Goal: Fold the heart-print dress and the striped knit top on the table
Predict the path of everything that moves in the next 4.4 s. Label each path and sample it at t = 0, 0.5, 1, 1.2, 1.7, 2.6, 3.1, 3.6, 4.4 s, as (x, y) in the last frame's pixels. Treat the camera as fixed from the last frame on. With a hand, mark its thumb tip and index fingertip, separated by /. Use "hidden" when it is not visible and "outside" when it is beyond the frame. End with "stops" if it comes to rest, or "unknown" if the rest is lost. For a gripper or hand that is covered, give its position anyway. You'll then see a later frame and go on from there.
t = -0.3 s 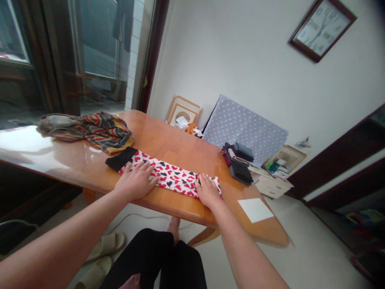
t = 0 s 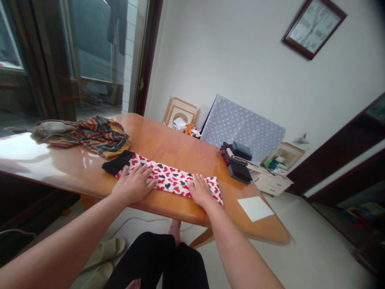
heart-print dress: (165, 178) (171, 176) (171, 176) (171, 176) (173, 176) (167, 176) stops
left hand: (156, 180)/(153, 170) (162, 178)/(161, 168) (210, 190)/(209, 179) (208, 191)/(207, 179) (210, 192)/(208, 179) (210, 192)/(209, 179) (210, 191)/(208, 179) (204, 184)/(203, 175) (173, 187)/(173, 179)
right hand: (191, 181)/(194, 174) (230, 187)/(227, 186) (230, 189)/(226, 189) (231, 181)/(227, 180) (217, 169)/(214, 171) (214, 172)/(213, 172) (210, 182)/(209, 176) (210, 185)/(211, 179) (207, 181)/(210, 175)

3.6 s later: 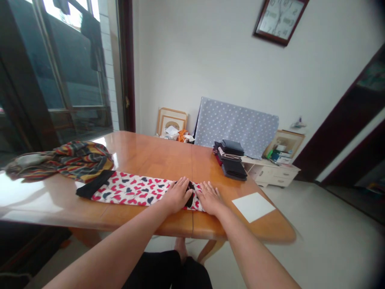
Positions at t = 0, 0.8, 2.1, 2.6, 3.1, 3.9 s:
heart-print dress: (144, 191) (144, 191) (144, 195) (141, 198) (130, 194) (120, 194)
left hand: (190, 192)/(189, 182) (155, 201)/(156, 192) (149, 202)/(148, 205) (149, 203)/(148, 206) (149, 204)/(148, 206) (146, 205)/(147, 206)
right hand: (198, 191)/(200, 184) (195, 187)/(199, 180) (205, 195)/(206, 197) (203, 190)/(203, 191) (184, 179)/(188, 173) (172, 174)/(173, 180)

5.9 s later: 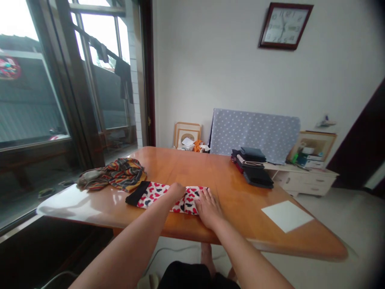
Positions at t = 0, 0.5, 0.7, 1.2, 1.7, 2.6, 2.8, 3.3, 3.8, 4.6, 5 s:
heart-print dress: (173, 197) (174, 197) (172, 196) (172, 197) (172, 197) (170, 200) (172, 201) (194, 202) (182, 203) (183, 202) (183, 200)
right hand: (197, 200)/(200, 191) (197, 200)/(200, 190) (197, 200)/(200, 190) (200, 200)/(201, 190) (200, 202)/(202, 192) (203, 198)/(207, 202) (207, 198)/(210, 202) (224, 191)/(229, 188) (195, 189)/(200, 179) (197, 185)/(198, 190) (196, 209)/(200, 196)

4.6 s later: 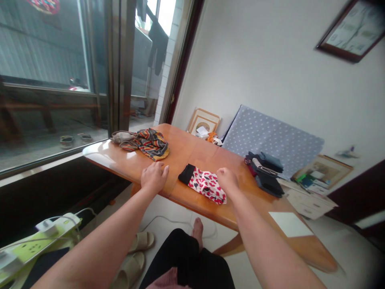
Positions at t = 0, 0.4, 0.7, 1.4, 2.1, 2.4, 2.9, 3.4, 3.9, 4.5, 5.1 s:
heart-print dress: (203, 183) (203, 182) (206, 183) (205, 181) (201, 180) (201, 180) (206, 182) (216, 186) (219, 190) (215, 189) (213, 189)
left hand: (168, 167)/(164, 165) (170, 168)/(168, 165) (197, 188)/(203, 181) (205, 191)/(204, 190) (221, 195)/(219, 184) (218, 185)/(217, 179) (212, 181)/(206, 181) unknown
right hand: (220, 173)/(217, 177) (214, 193)/(218, 183) (212, 202)/(218, 185) (216, 201)/(216, 189) (238, 194)/(232, 189) (242, 194)/(235, 189) (238, 193)/(233, 190) (242, 177)/(234, 181) (250, 196)/(249, 192) (230, 194)/(230, 185) (230, 194)/(231, 186)

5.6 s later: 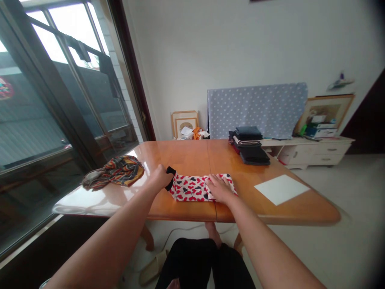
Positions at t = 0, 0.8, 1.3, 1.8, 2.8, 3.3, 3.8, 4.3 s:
heart-print dress: (199, 188) (209, 187) (208, 186) (207, 187) (216, 187) stops
left hand: (173, 176)/(168, 175) (204, 175)/(200, 178) (209, 195)/(205, 177) (199, 189)/(201, 179) (202, 193)/(204, 181) stops

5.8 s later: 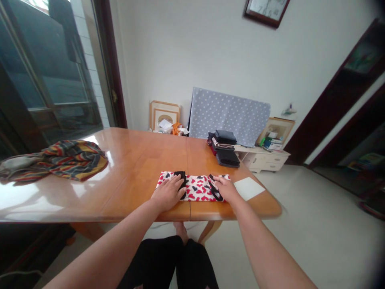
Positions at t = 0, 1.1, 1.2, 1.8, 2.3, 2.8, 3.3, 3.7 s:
heart-print dress: (194, 187) (192, 188) (189, 188) (182, 185) (181, 185) (184, 186) stops
right hand: (216, 182)/(212, 178) (227, 184)/(229, 184) (219, 182)/(221, 181) (193, 190)/(194, 187) (192, 190)/(194, 189) (193, 188)/(195, 179) (215, 187)/(217, 195) (207, 186)/(209, 190)

